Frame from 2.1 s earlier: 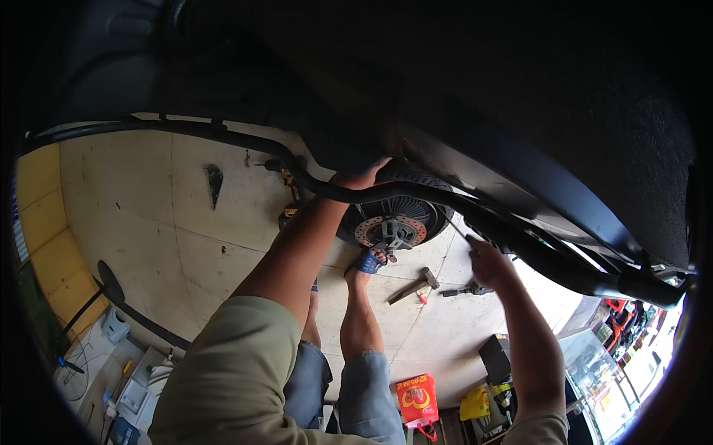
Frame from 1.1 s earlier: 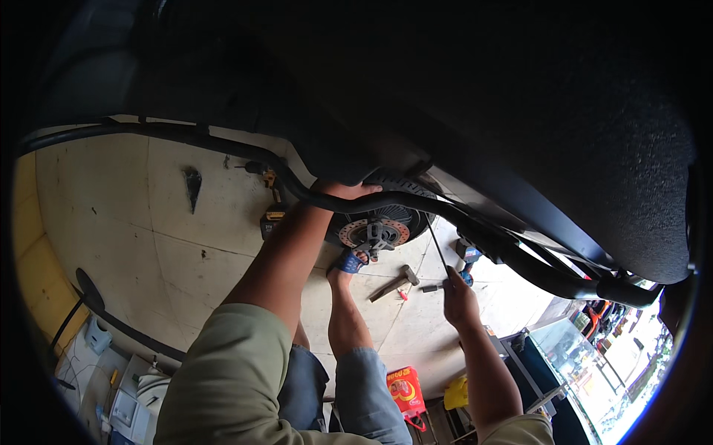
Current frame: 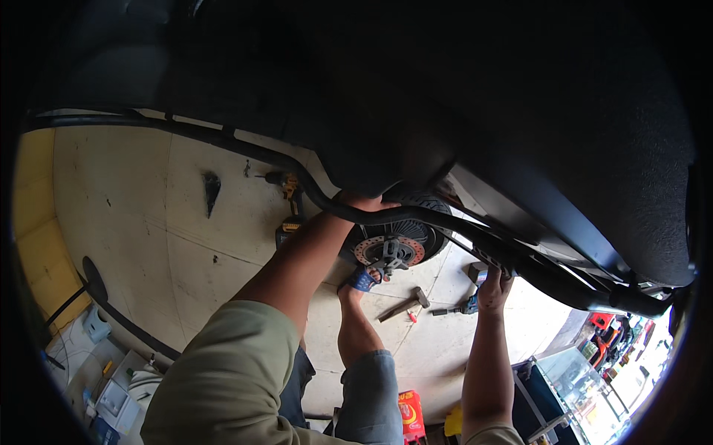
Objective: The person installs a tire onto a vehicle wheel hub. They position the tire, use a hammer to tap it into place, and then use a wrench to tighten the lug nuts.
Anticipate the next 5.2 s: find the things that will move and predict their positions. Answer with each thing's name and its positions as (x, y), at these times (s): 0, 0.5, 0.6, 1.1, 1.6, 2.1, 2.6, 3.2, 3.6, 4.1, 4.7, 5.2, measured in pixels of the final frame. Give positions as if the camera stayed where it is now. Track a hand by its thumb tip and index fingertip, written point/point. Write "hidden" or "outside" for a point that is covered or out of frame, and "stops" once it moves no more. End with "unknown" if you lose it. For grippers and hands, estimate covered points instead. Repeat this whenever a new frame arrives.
flat metal tire lever: (463, 247) (454, 240) (463, 238) (466, 214) (468, 194) (452, 231) (457, 235) (430, 228) (482, 255) (447, 206) (445, 224) (442, 242)
left hand: (398, 203)/(401, 170) (395, 198)/(395, 169) (400, 198)/(394, 170) (402, 198)/(396, 169) (401, 197)/(395, 164) (400, 193)/(395, 164) (400, 188)/(397, 171) (406, 238)/(419, 231) (421, 245)/(445, 226) (378, 183)/(380, 168) (384, 183)/(382, 172) (384, 180)/(378, 172)
right hand: (492, 258)/(489, 245) (492, 255)/(483, 263) (513, 250)/(499, 261) (507, 209)/(498, 206) (506, 189)/(499, 185) (505, 231)/(490, 244) (505, 244)/(493, 253) (482, 225)/(475, 220) (499, 251)/(499, 238) (493, 197)/(490, 191) (499, 198)/(494, 193) (462, 248)/(460, 246)

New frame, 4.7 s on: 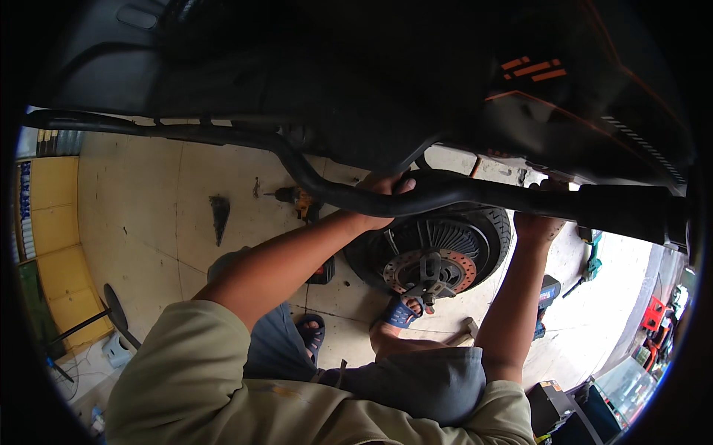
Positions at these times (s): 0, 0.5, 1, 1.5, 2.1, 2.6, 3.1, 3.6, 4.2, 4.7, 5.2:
flat metal tire lever: (502, 226) (503, 250) (432, 268) (451, 284) (435, 287) (469, 273) (499, 272) (528, 254) (545, 232) (535, 247) (530, 214)
left hand: (414, 183)/(411, 172) (414, 179)/(406, 174) (415, 187)/(412, 175) (411, 184)/(408, 174) (410, 178)/(405, 169) (403, 175)/(399, 162) (397, 176)/(393, 161) (455, 193)/(447, 157) (463, 197)/(444, 172) (450, 198)/(441, 173) (446, 195)/(436, 165)
right hand: (562, 183)/(555, 177) (531, 253)/(528, 252) (409, 254)/(409, 242) (460, 311)/(459, 301) (433, 330)/(425, 330) (491, 307)/(482, 299) (530, 314)/(525, 309) (578, 262)/(563, 265) (623, 224)/(607, 238) (608, 262)/(587, 273) (597, 195)/(590, 214)

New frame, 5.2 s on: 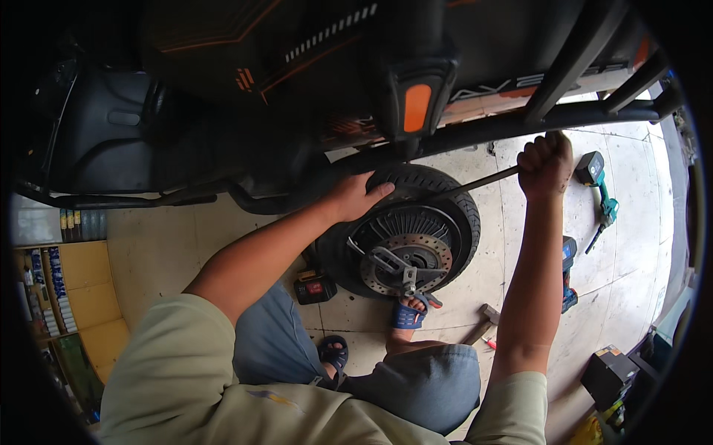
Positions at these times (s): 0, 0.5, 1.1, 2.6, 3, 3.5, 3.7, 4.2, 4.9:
flat metal tire lever: (488, 179) (515, 198) (480, 202) (429, 262) (414, 271) (452, 238) (456, 221) (440, 232) (503, 299)
left hand: (393, 189)/(385, 166) (398, 189)/(395, 183) (395, 192)/(387, 175) (400, 179)/(390, 158) (400, 180)/(390, 159) (397, 178)/(383, 155) (398, 178)/(383, 154) (390, 180)/(376, 157) (390, 185)/(379, 160)
right hand: (556, 128)/(554, 151) (584, 145)/(579, 170) (562, 181)/(556, 198) (447, 283)/(438, 280) (426, 333)/(430, 322) (507, 267)/(492, 271) (508, 231)/(496, 249) (476, 245)/(472, 249) (498, 322)/(497, 329)

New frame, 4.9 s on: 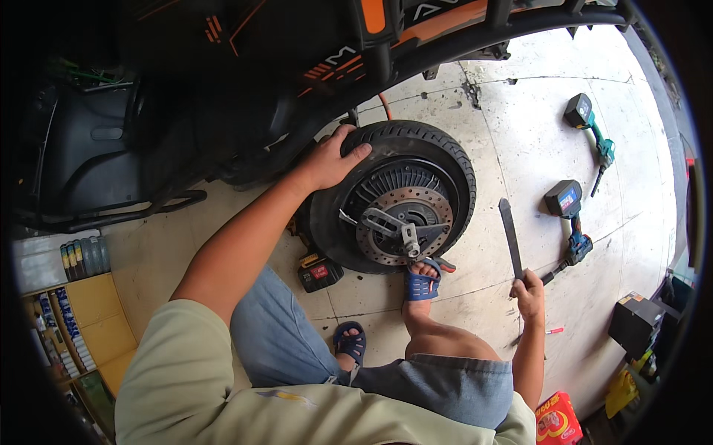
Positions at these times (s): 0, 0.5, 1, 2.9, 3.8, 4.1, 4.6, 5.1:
flat metal tire lever: (515, 251) (487, 193) (463, 152) (448, 155) (425, 150) (410, 149) (402, 147) (477, 197)
scooter wheel with black tire and brake disc: (392, 198) (386, 201) (370, 201) (389, 201) (384, 196) (387, 200) (376, 201) (388, 200)
left hand: (369, 148)/(355, 129) (386, 146)/(371, 126) (370, 146)/(362, 126) (397, 141)/(375, 115) (381, 162)/(372, 116) (383, 168)/(377, 122) (380, 166)/(367, 128) (385, 167)/(385, 122)
right hand: (514, 278)/(515, 285) (525, 219)/(515, 202) (496, 142)/(496, 145) (459, 154)/(493, 158) (456, 164)/(460, 151) (451, 165)/(452, 149) (442, 146)/(450, 146) (512, 226)/(522, 231)

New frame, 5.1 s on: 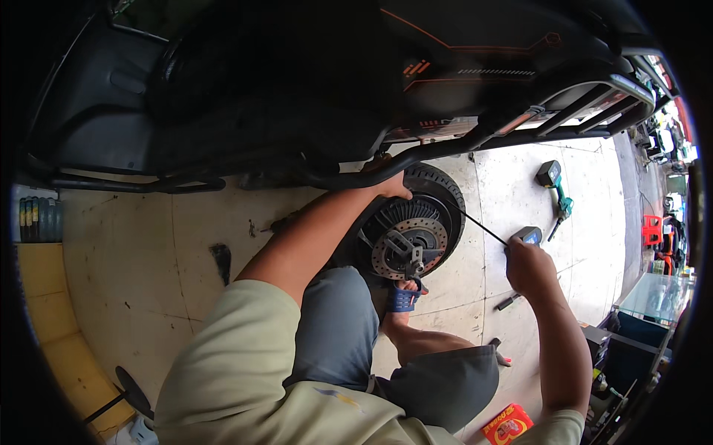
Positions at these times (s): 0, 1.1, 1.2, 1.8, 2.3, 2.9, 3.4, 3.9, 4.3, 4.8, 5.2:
flat metal tire lever: (488, 231) (457, 181) (462, 185) (461, 174) (460, 204) (462, 219) (462, 226) (455, 235) (460, 261) (465, 235) (481, 195)
left hand: (404, 198)/(409, 161) (407, 191)/(400, 161) (409, 192)/(403, 160) (410, 188)/(410, 158) (406, 190)/(401, 158) (418, 183)/(407, 162) (427, 183)/(416, 168) (429, 176)/(419, 165) (427, 176)/(414, 162) (420, 170)/(410, 156) (423, 173)/(416, 161)
right hand: (511, 251)/(515, 255) (504, 185)/(497, 180) (506, 189)/(500, 183) (489, 169)/(486, 165) (486, 217)/(485, 216) (479, 239)/(482, 236) (472, 245)/(484, 252) (466, 262)/(473, 263) (453, 296)/(458, 300) (483, 255)/(485, 260) (511, 197)/(511, 201)

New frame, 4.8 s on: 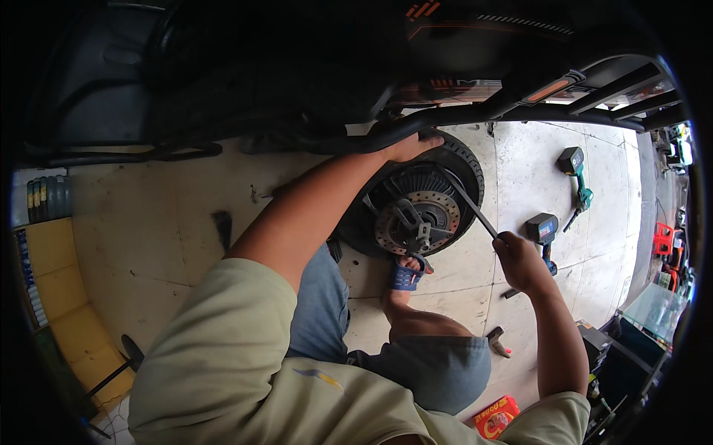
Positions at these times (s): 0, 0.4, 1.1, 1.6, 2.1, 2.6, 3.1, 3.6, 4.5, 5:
flat metal tire lever: (481, 217) (503, 175) (509, 184) (496, 202) (488, 217) (481, 204) (473, 215) (472, 226) (461, 209) (510, 201)
scooter wheel with black tire and brake disc: (410, 197) (415, 201) (413, 195) (414, 195) (418, 198) (417, 199) (419, 196) (417, 197) (415, 195) (425, 196)
left hand: (439, 140)/(430, 124) (442, 144)/(436, 131) (441, 146)/(435, 139) (437, 144)/(431, 133) (427, 175)/(426, 134) (428, 176)/(439, 134) (434, 170)/(443, 123) (436, 180)/(446, 137) (429, 170)/(435, 125) (437, 173)/(442, 130)
right hand: (498, 242)/(500, 247) (535, 183)/(534, 187) (536, 183)/(537, 198) (509, 210)/(516, 224) (496, 234)/(494, 253) (484, 227)/(490, 232) (469, 238)/(472, 244) (465, 256)/(466, 265) (456, 232)/(459, 240) (524, 221)/(532, 230)

